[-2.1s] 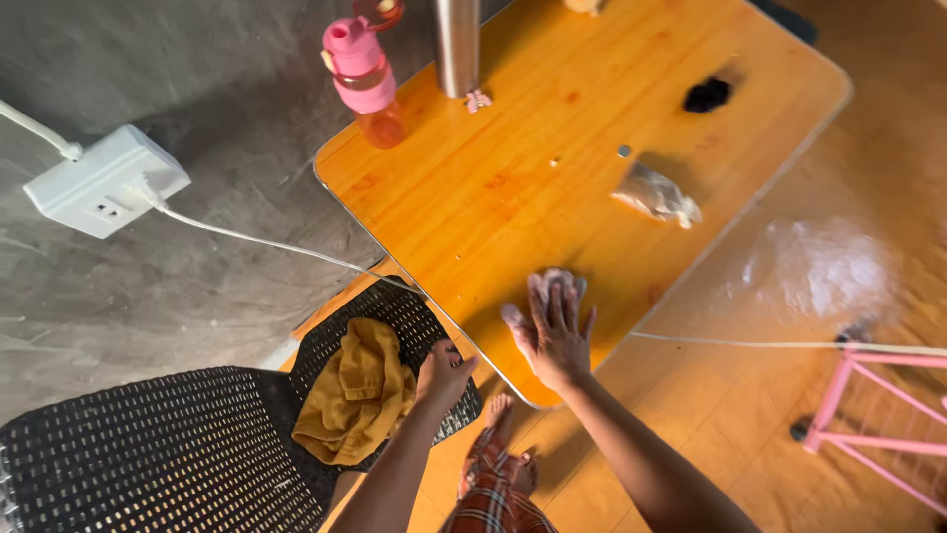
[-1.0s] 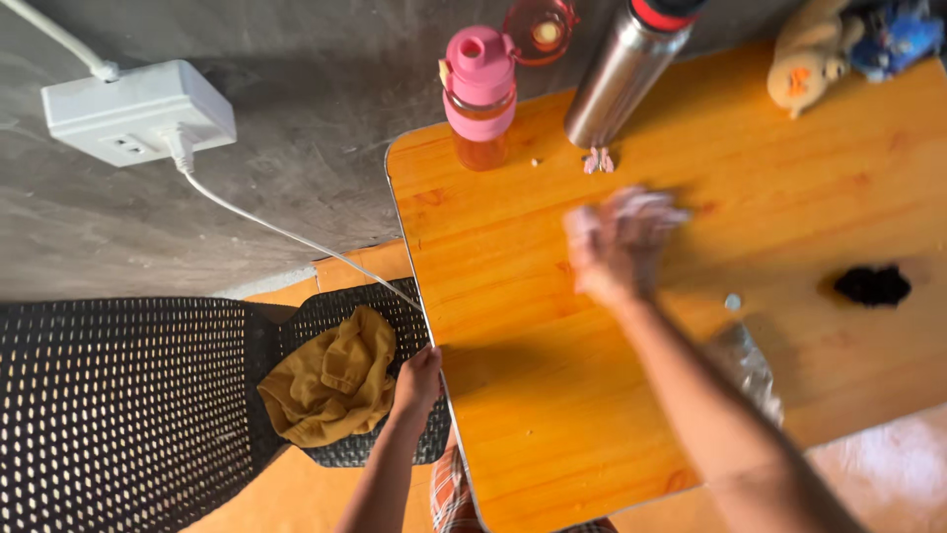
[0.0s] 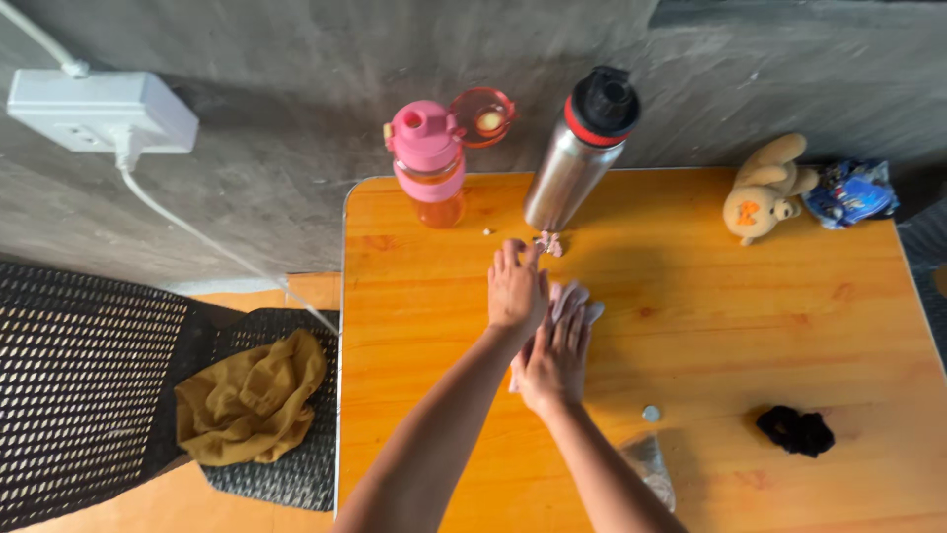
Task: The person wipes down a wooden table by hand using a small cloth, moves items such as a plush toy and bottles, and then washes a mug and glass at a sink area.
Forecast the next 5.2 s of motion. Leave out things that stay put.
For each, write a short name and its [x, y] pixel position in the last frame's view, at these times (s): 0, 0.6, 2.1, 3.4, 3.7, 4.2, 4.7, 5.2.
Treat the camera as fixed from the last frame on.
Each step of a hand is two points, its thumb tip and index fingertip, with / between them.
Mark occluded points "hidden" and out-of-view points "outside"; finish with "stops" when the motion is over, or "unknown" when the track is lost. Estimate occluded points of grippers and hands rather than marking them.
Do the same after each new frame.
steel bottle with black cap: [579, 154] [571, 180] outside outside outside hidden hidden hidden
pink flip-lid water bottle: [429, 166] [429, 166] outside outside outside outside hidden hidden
left hand: [547, 274]/[536, 245] [589, 221]/[545, 162] outside unknown
right hand: [520, 343]/[553, 303] [516, 335]/[545, 292] outside outside outside unknown

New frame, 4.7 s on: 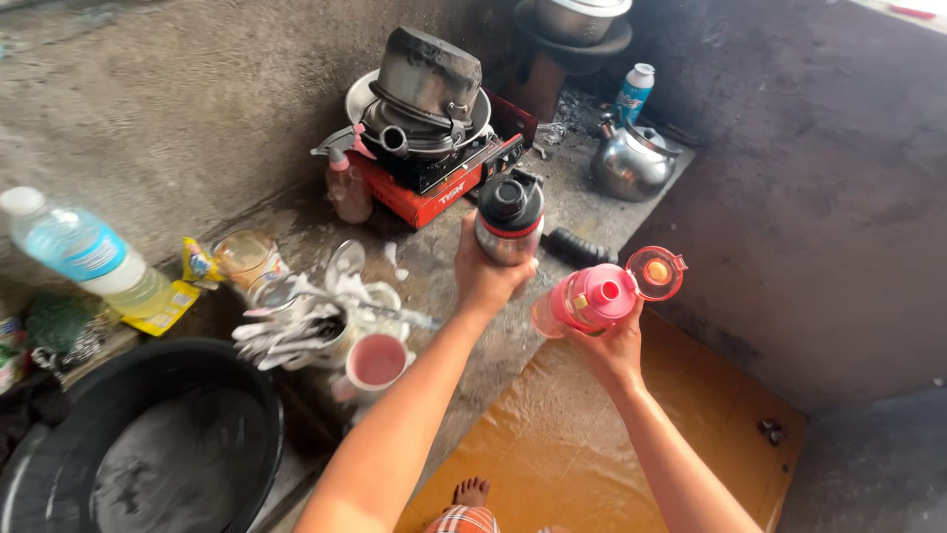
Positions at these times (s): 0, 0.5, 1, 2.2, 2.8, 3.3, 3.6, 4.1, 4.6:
steel bottle with black cap: [509, 231] [502, 196] [494, 200] hidden hidden hidden hidden hidden hidden
pink flip-lid water bottle: [584, 302] [550, 235] [543, 239] hidden hidden hidden hidden hidden hidden
left hand: [536, 260]/[494, 212] [527, 224]/[488, 188] [504, 236]/[461, 205] outside unknown
right hand: [563, 327]/[617, 279] [538, 258]/[567, 207] [538, 268]/[553, 214] outside unknown

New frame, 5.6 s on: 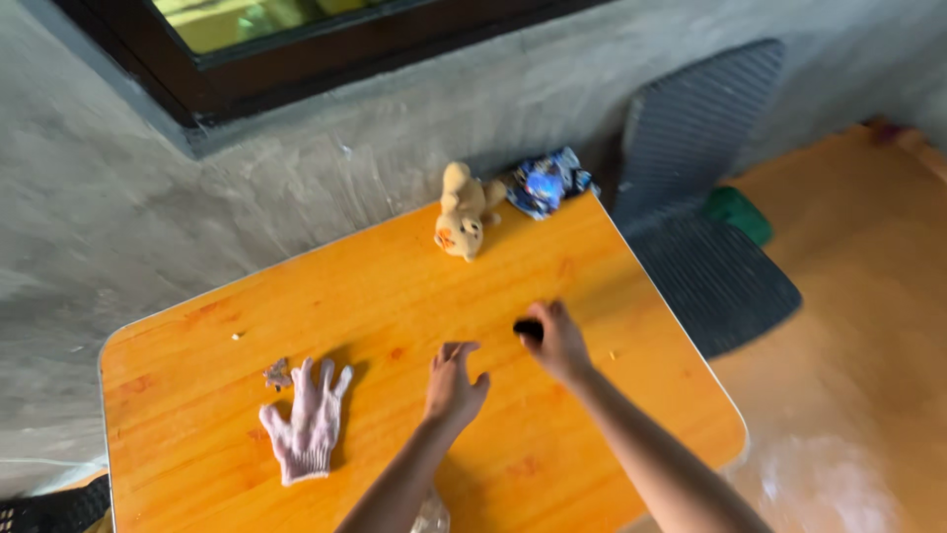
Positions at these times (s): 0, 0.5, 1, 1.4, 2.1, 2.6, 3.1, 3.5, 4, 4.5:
tan teddy bear: [465, 210] [465, 210] [478, 255] [427, 375] [415, 414] [460, 387] [506, 393] [609, 369] [720, 267] [680, 272]
blue and white patterned cloth: [547, 182] [555, 177] [532, 264] [456, 352] [356, 425] [397, 413] [428, 399] [544, 358] [775, 269] [727, 272]
black scrunchie: [528, 330] [546, 208] [533, 299] [473, 408] [437, 481] [475, 458] [481, 466] [604, 439] [757, 284] [704, 278]
left hand: [485, 377]/[475, 345] [487, 258]/[469, 208] [498, 291]/[467, 268] [392, 398]/[401, 393] [308, 395]/[298, 386] [301, 382]/[292, 369] [392, 380]/[396, 365] [559, 412]/[559, 366] [685, 324]/[678, 295] [691, 310]/[683, 283]
right hand: [524, 337]/[531, 313] [545, 213]/[548, 182] [550, 273]/[529, 273] [429, 388]/[433, 363] [414, 437]/[420, 415] [460, 411]/[461, 388] [506, 408]/[482, 383] [613, 383]/[598, 359] [728, 272]/[738, 266] [683, 282]/[719, 272]

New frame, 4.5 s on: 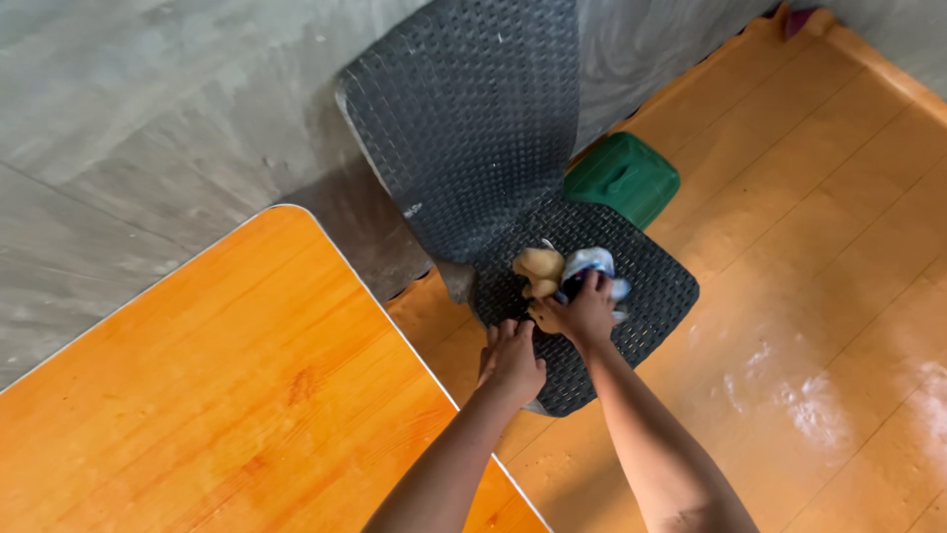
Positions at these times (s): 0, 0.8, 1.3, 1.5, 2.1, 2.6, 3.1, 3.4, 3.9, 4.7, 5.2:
black scrunchie: [574, 286] [577, 311] [577, 311] [577, 311] hidden hidden hidden hidden hidden hidden hidden
left hand: [539, 362]/[527, 321] [378, 461]/[372, 429] outside outside outside unknown
right hand: [543, 303]/[591, 274] [398, 439]/[436, 373] outside outside outside unknown

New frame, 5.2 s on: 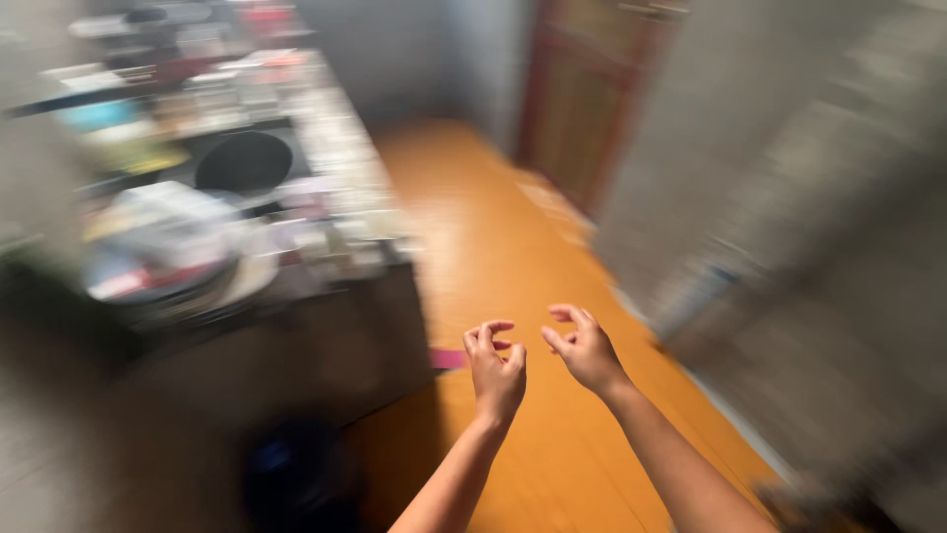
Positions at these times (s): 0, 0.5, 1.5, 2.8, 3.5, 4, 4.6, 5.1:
left hand: [516, 344]/[510, 327] outside outside outside outside outside outside outside
right hand: [547, 329]/[554, 311] outside outside unknown

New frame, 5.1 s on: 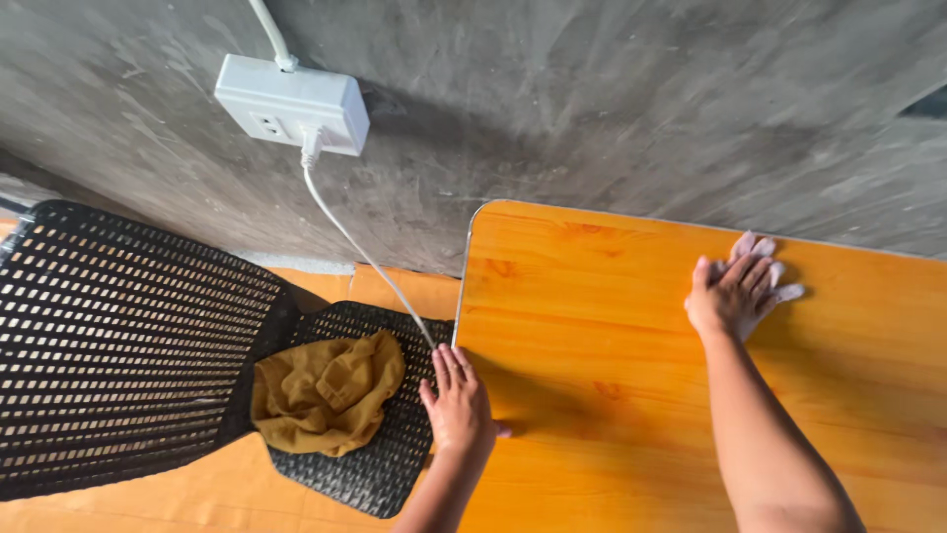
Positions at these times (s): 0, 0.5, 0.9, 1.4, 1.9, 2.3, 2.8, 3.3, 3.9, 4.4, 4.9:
pale pink glove cloth: [755, 274] [526, 261] [818, 402] [533, 389] outside outside outside [490, 532] [449, 464] outside outside
left hand: [505, 433]/[451, 347] [508, 432]/[453, 346] [505, 429]/[453, 345] [515, 513]/[467, 408] outside/[628, 488] outside/[626, 500] outside outside outside outside outside
right hand: [700, 259]/[760, 247] [491, 292]/[498, 247] [763, 375]/[824, 367] [500, 442]/[519, 395] outside outside outside outside [413, 522]/[429, 466] outside [907, 532]/outside

